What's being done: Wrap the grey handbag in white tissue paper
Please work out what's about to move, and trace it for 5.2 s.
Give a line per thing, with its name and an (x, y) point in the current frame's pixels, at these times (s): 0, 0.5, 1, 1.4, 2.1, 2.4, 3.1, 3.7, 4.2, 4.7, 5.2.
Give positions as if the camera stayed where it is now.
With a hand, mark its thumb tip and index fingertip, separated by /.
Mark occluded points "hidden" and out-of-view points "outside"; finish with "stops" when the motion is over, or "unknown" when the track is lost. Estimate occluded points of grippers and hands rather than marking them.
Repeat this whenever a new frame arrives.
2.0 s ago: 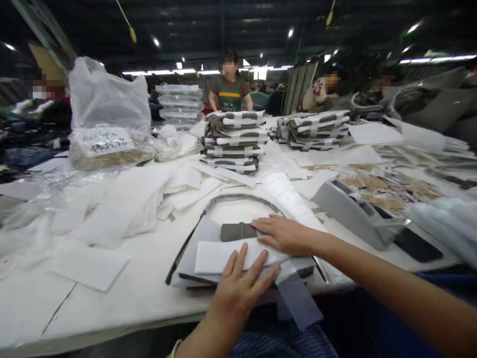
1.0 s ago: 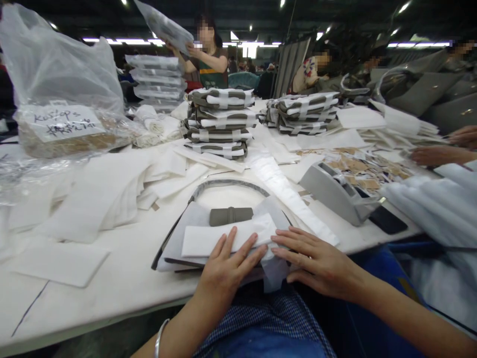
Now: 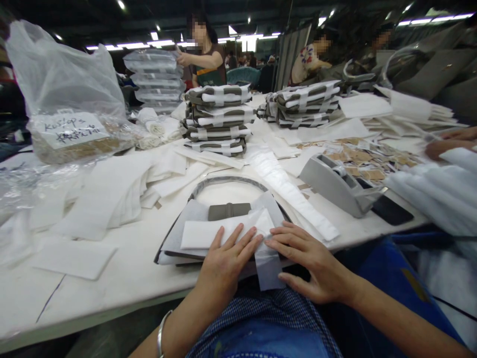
white tissue paper strip: (267, 256) (269, 252) (272, 256) (272, 271) (275, 311) (281, 312) (263, 230) (266, 225) (266, 235) stops
left hand: (234, 257)/(261, 237) (257, 255)/(264, 236) (254, 253)/(265, 240) (253, 253)/(264, 240) (253, 252)/(264, 240) (254, 254)/(265, 241) (253, 253)/(262, 241) (255, 255)/(265, 235) (245, 249)/(262, 236) stops
right hand: (280, 272)/(266, 243) (280, 253)/(267, 250) (284, 253)/(270, 246) (293, 273)/(275, 271) (293, 319)/(273, 311) (298, 304)/(278, 305) (267, 226)/(267, 229) (259, 215)/(264, 209) (354, 169)/(359, 179) (376, 157)/(383, 169) (385, 198)/(390, 209)

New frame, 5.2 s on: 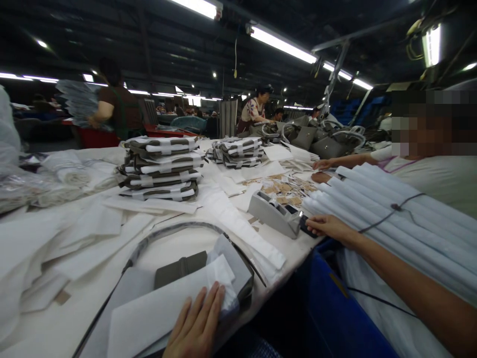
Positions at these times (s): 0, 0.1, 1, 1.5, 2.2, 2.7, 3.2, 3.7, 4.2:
grey handbag with white padding: (176, 301) (176, 301) (176, 301) (176, 301) (176, 301) (176, 301) (176, 301) (180, 292) (196, 269)
white tissue paper strip: (226, 288) (226, 288) (226, 288) (226, 288) (226, 288) (226, 288) (226, 288) (222, 282) (226, 258)
piece of clear tape: (302, 218) (303, 219) (217, 278) (216, 280) (212, 258) (211, 264) (214, 256) hidden hidden
left hand: (204, 318)/(221, 293) (204, 319)/(222, 292) (212, 320)/(220, 292) (211, 317)/(220, 293) (215, 321)/(222, 292) (211, 314)/(221, 293) unknown
right hand: (303, 221)/(308, 228) (303, 223)/(309, 231) (217, 275)/(219, 272) (218, 273)/(216, 269) (210, 247)/(208, 241) (207, 280)/(200, 256) (204, 251)/(201, 250) (239, 293)/(213, 283) (218, 321)/(215, 309)

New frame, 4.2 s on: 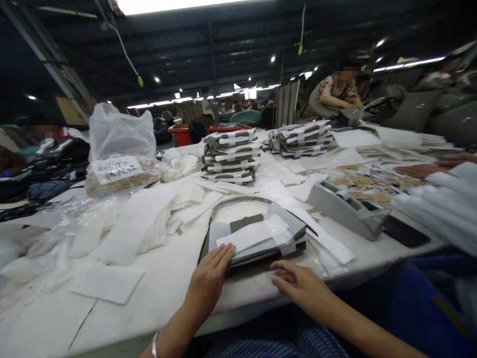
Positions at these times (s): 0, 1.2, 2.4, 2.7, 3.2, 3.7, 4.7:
grey handbag with white padding: (255, 237) (239, 221) (257, 212) (266, 225) (262, 239) (264, 249) (270, 242)
white tissue paper strip: (282, 234) (262, 205) (283, 197) (295, 215) hidden hidden (300, 234)
white tissue paper strip: hidden (314, 234) (281, 279) (270, 295) (268, 289) (242, 237) (251, 263)
left hand: (221, 264)/(234, 248) (223, 256)/(220, 239) (229, 245)/(232, 231) (243, 252)/(250, 240) (252, 268)/(260, 259) (255, 278)/(265, 269) (258, 279)/(260, 267)
right hand: (274, 277)/(271, 269) (301, 220)/(298, 221) unknown

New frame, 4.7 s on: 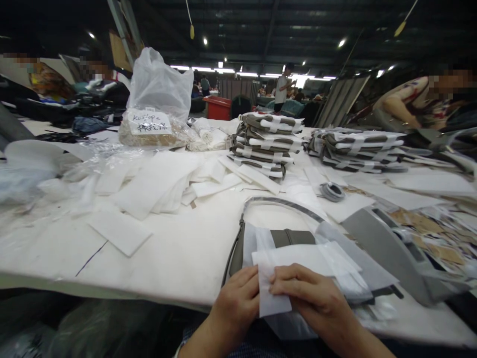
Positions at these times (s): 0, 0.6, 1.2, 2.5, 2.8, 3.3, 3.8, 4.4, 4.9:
white tissue paper strip: (271, 276) (270, 304) (269, 290) (271, 294) (270, 296) (271, 279) (267, 277) (268, 343) outside
left hand: (274, 297)/(279, 284) (256, 287)/(271, 276) (242, 288)/(274, 269) (257, 286)/(275, 275) (258, 286)/(275, 276) (265, 295)/(275, 276) (258, 287)/(276, 277) stops
right hand: (285, 294)/(272, 296) (287, 329)/(276, 324) (290, 338)/(283, 334) (265, 244)/(260, 244) (299, 323)/(287, 310) (284, 289)/(276, 284) (299, 326)/(278, 313) (276, 342)/(262, 331) outside

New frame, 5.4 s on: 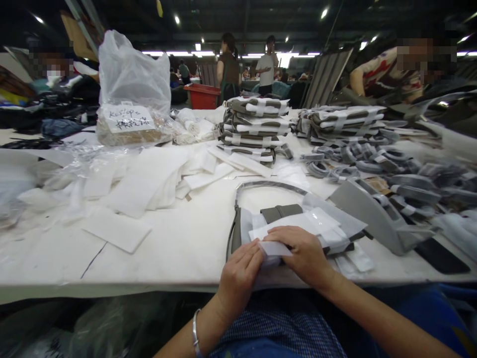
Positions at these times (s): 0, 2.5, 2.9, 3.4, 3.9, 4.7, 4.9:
white tissue paper strip: (272, 249) (267, 243) (268, 244) (264, 238) stops
piece of clear tape: hidden (435, 240) (453, 250) (271, 232) (257, 233) (255, 224) (256, 222)
left hand: (259, 261)/(266, 250) (248, 256)/(269, 243) (250, 256)/(268, 243) stops
right hand: (274, 241)/(265, 243) (441, 240)/(444, 253) (462, 256)/(449, 253) (277, 234)/(283, 235) (256, 229)/(261, 225) (252, 223)/(253, 213) (253, 230)/(255, 219)

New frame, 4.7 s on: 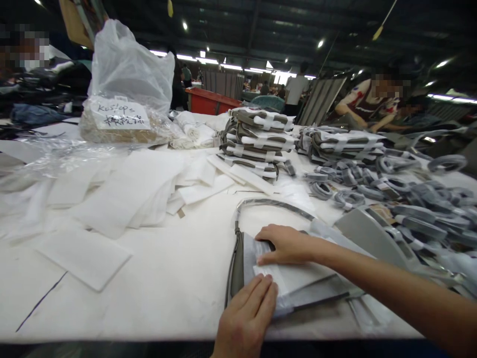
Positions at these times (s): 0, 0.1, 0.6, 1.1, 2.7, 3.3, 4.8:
grey handbag with white padding: (291, 271) (291, 271) (291, 271) (296, 268) hidden (358, 287) (311, 245)
coiled grey strap in tissue: hidden hidden hidden hidden (409, 203) (322, 221) (313, 193)
left hand: (265, 305)/(277, 286) (262, 304)/(276, 285) (251, 304)/(274, 286) (237, 260)/(236, 241) unknown
right hand: (258, 255)/(256, 240) (257, 264)/(258, 247) (252, 234)/(262, 244) (348, 248)/(342, 238) (397, 223)/(391, 214) (309, 258)/(314, 249) (328, 232)/(330, 230)

